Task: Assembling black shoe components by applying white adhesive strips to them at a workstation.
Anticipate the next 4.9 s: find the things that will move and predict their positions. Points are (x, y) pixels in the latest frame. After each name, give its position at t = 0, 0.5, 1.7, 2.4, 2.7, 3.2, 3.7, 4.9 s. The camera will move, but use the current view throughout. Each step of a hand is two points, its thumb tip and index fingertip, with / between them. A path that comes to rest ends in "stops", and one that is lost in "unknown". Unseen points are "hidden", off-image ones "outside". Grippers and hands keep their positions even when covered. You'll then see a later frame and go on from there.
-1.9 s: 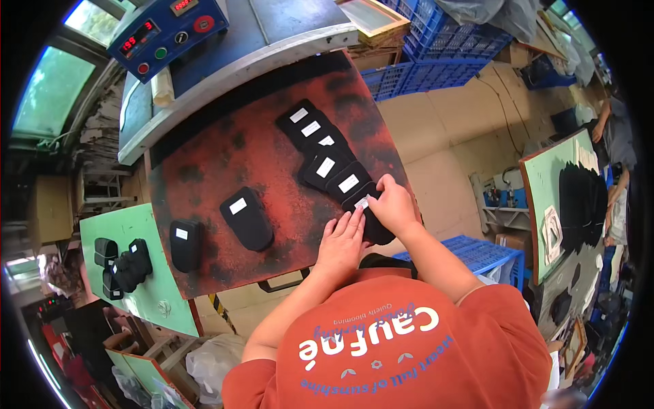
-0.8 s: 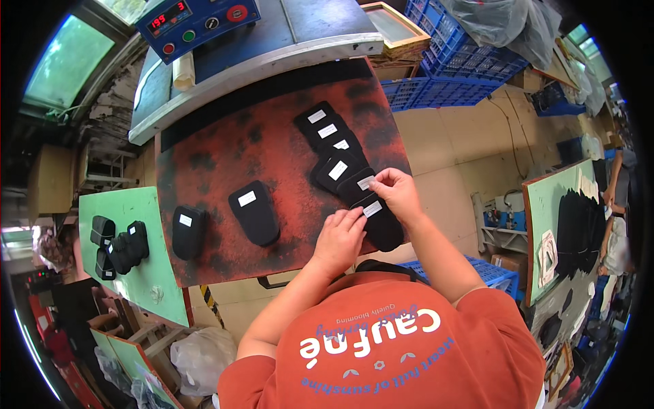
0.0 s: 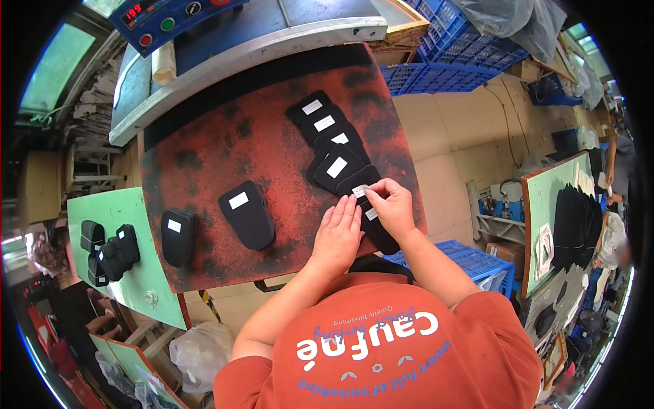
black shoe piece: (338, 170) (338, 170) (339, 169) (324, 230) (310, 238) stops
black shoe piece: (343, 147) (343, 147) (343, 146) (294, 194) (265, 224) stops
white adhesive strip: (336, 167) (336, 167) (336, 166) (307, 202) (304, 208) (325, 197) (318, 200) (317, 200)
left hand: (360, 234)/(356, 208) (361, 235)/(356, 208) (327, 185)/(308, 164) (295, 213)/(287, 197) (317, 247)/(311, 223) unknown
right hand: (366, 192)/(367, 192) (365, 188)/(366, 189) (370, 186)/(383, 169) (325, 209)/(325, 202) (306, 201)/(304, 198) (328, 192)/(331, 191) (324, 197)/(327, 200) (322, 197)/(333, 186)

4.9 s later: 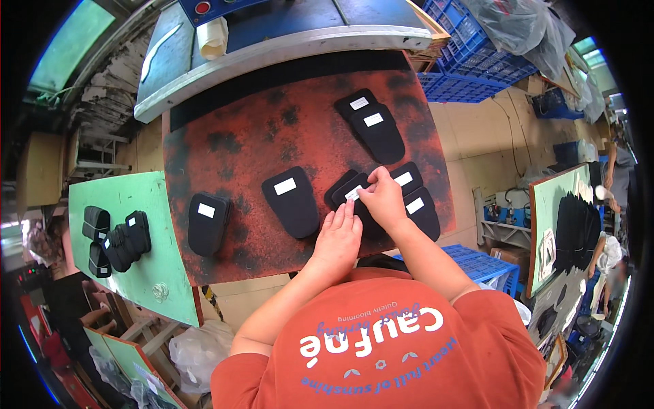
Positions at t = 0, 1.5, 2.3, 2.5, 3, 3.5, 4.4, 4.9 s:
black shoe piece: (333, 190) (333, 190) (333, 190) (333, 190) (333, 190) (333, 190) (404, 193) (415, 159)
black shoe piece: (380, 135) (380, 135) (380, 135) (380, 135) (380, 135) (380, 135) (374, 137) (368, 223)
black shoe piece: (357, 106) (357, 106) (357, 106) (357, 106) (357, 106) (357, 106) (355, 106) (345, 191)
white adhesive strip: (354, 194) hidden (403, 187) (403, 187) (403, 187) (403, 187) hidden hidden
white adhesive strip: hidden (356, 189) (348, 192) (347, 192) (349, 192) (348, 192) (395, 193) (398, 155)
white adhesive strip: (373, 120) (373, 120) (373, 120) (373, 120) (373, 120) (373, 120) (365, 120) (356, 209)
white adhesive strip: (359, 103) (359, 103) (359, 103) (359, 103) (359, 103) (359, 103) (356, 102) (346, 190)
right hand: (359, 191)/(370, 182) (355, 190)/(357, 186) (354, 190)/(357, 191) (354, 190)/(358, 191) (355, 190)/(362, 182) (355, 185)/(364, 175) (382, 221)/(392, 190) (382, 192)/(383, 176)

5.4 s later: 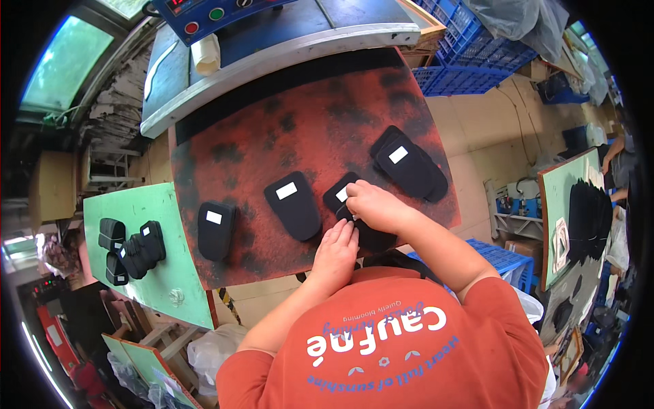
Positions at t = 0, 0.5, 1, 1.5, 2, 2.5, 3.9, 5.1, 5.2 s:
white adhesive strip: (355, 217) (369, 210) (361, 209) (359, 209) (360, 208) (360, 209) (406, 164) stops
right hand: (356, 211)/(355, 208) (367, 210)/(368, 208) (365, 207)/(368, 209) (365, 208)/(368, 211) (368, 206)/(373, 209) (368, 207)/(372, 209) (356, 210)/(353, 208) (365, 208)/(368, 211) (364, 208)/(368, 210)

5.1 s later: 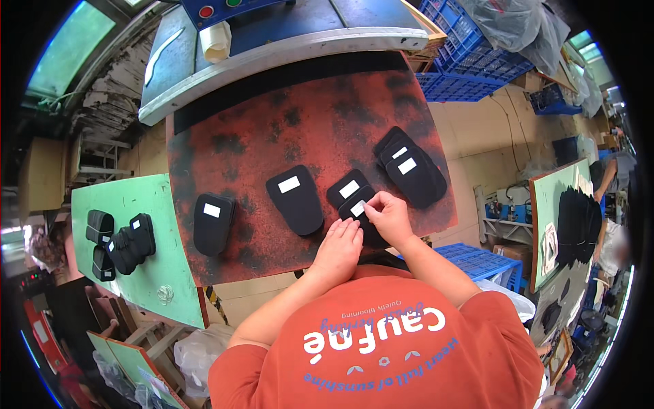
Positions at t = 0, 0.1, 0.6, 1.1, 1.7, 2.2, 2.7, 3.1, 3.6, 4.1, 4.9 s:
black shoe piece: (368, 222) (368, 222) (368, 222) (367, 222) (411, 184) (411, 184) (411, 184) (411, 184) (411, 184) (411, 184) hidden
black shoe piece: (347, 191) (347, 191) (347, 191) (347, 191) (347, 191) (347, 191) (347, 191) (347, 191) (347, 191) (365, 225) (415, 186)
stack of black shoe pieces: (295, 200) (295, 200) (295, 200) (295, 200) (295, 200) (295, 200) (295, 200) (295, 200) (295, 200) (295, 200) (320, 217)
white adhesive strip: (359, 208) (358, 209) (358, 207) (360, 213) (399, 173) (399, 173) (399, 173) (399, 173) (399, 173) (399, 173) hidden
white adhesive strip: (349, 189) (349, 189) (349, 189) (349, 189) (345, 193) (359, 190) (358, 211) (356, 210) (357, 209) (358, 207) (406, 170)
white adhesive strip: (289, 184) (289, 184) (289, 184) (289, 184) (289, 184) (289, 184) (289, 184) (289, 184) (289, 184) (289, 184) (312, 200)
left hand: (358, 248)/(358, 230) (358, 249)/(359, 229) (357, 250)/(359, 225) (349, 236)/(349, 214) (346, 238)/(347, 217) (350, 244)/(350, 224) (350, 250)/(352, 231) (350, 250)/(353, 231) (350, 248)/(355, 224) (360, 243)/(359, 220) (309, 218)/(276, 195)
right hand: (364, 207)/(367, 210) (364, 207)/(367, 210) (365, 205)/(371, 208) (366, 203)/(372, 199) (352, 192)/(349, 188) (358, 190)/(359, 185) (363, 210)/(366, 212) (362, 208)/(366, 210) (363, 207)/(370, 201) (367, 206)/(374, 197) (333, 203)/(330, 184)

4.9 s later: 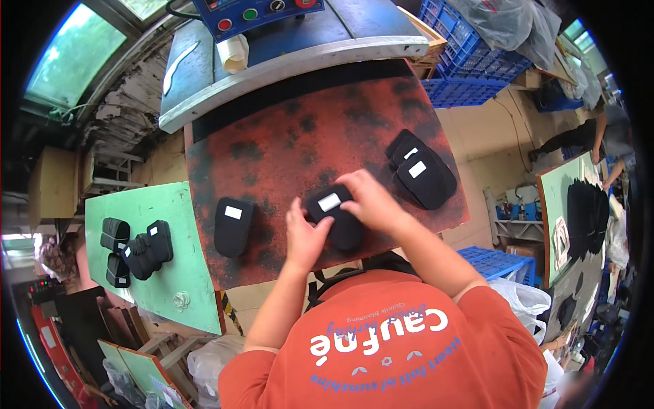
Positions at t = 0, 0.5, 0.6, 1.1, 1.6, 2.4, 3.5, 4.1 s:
stack of black shoe pieces: (337, 219) (348, 233) (347, 231) stops
black shoe piece: (336, 216) (348, 229) (347, 227) (345, 224) (345, 224) (345, 224) (392, 192) (386, 202)
white adhesive strip: (329, 202) (330, 215) (335, 210) (344, 211) (338, 207) (341, 209) (397, 177) (397, 177)
left hand: (326, 221)/(294, 200) (341, 237)/(320, 215) (340, 237)/(319, 215) (343, 246)/(333, 227) (339, 252)/(337, 231) (342, 255)/(338, 227) (334, 249)/(332, 231) (334, 248)/(334, 228)
right hand: (349, 205)/(345, 187) (336, 213)/(333, 209) (340, 214)/(337, 208) (346, 205)/(350, 209) (343, 205)/(347, 209) (348, 206)/(353, 208) (403, 173)/(408, 166) (342, 209)/(341, 206)

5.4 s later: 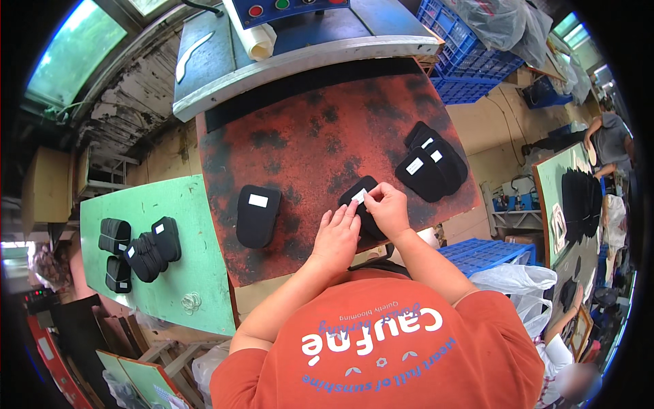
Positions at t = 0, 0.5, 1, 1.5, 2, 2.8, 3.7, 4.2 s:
black shoe piece: (367, 212) (367, 212) (371, 209) (394, 197) (422, 181) stops
white adhesive strip: (360, 196) (361, 196) (361, 197) (388, 183) (414, 168) stops
right hand: (366, 195)/(369, 199) (367, 192)/(371, 197) (371, 192)/(379, 186) (398, 177)/(407, 174) (358, 197)/(353, 195) (367, 191)/(369, 195) (365, 196)/(370, 199) (368, 193)/(373, 195)

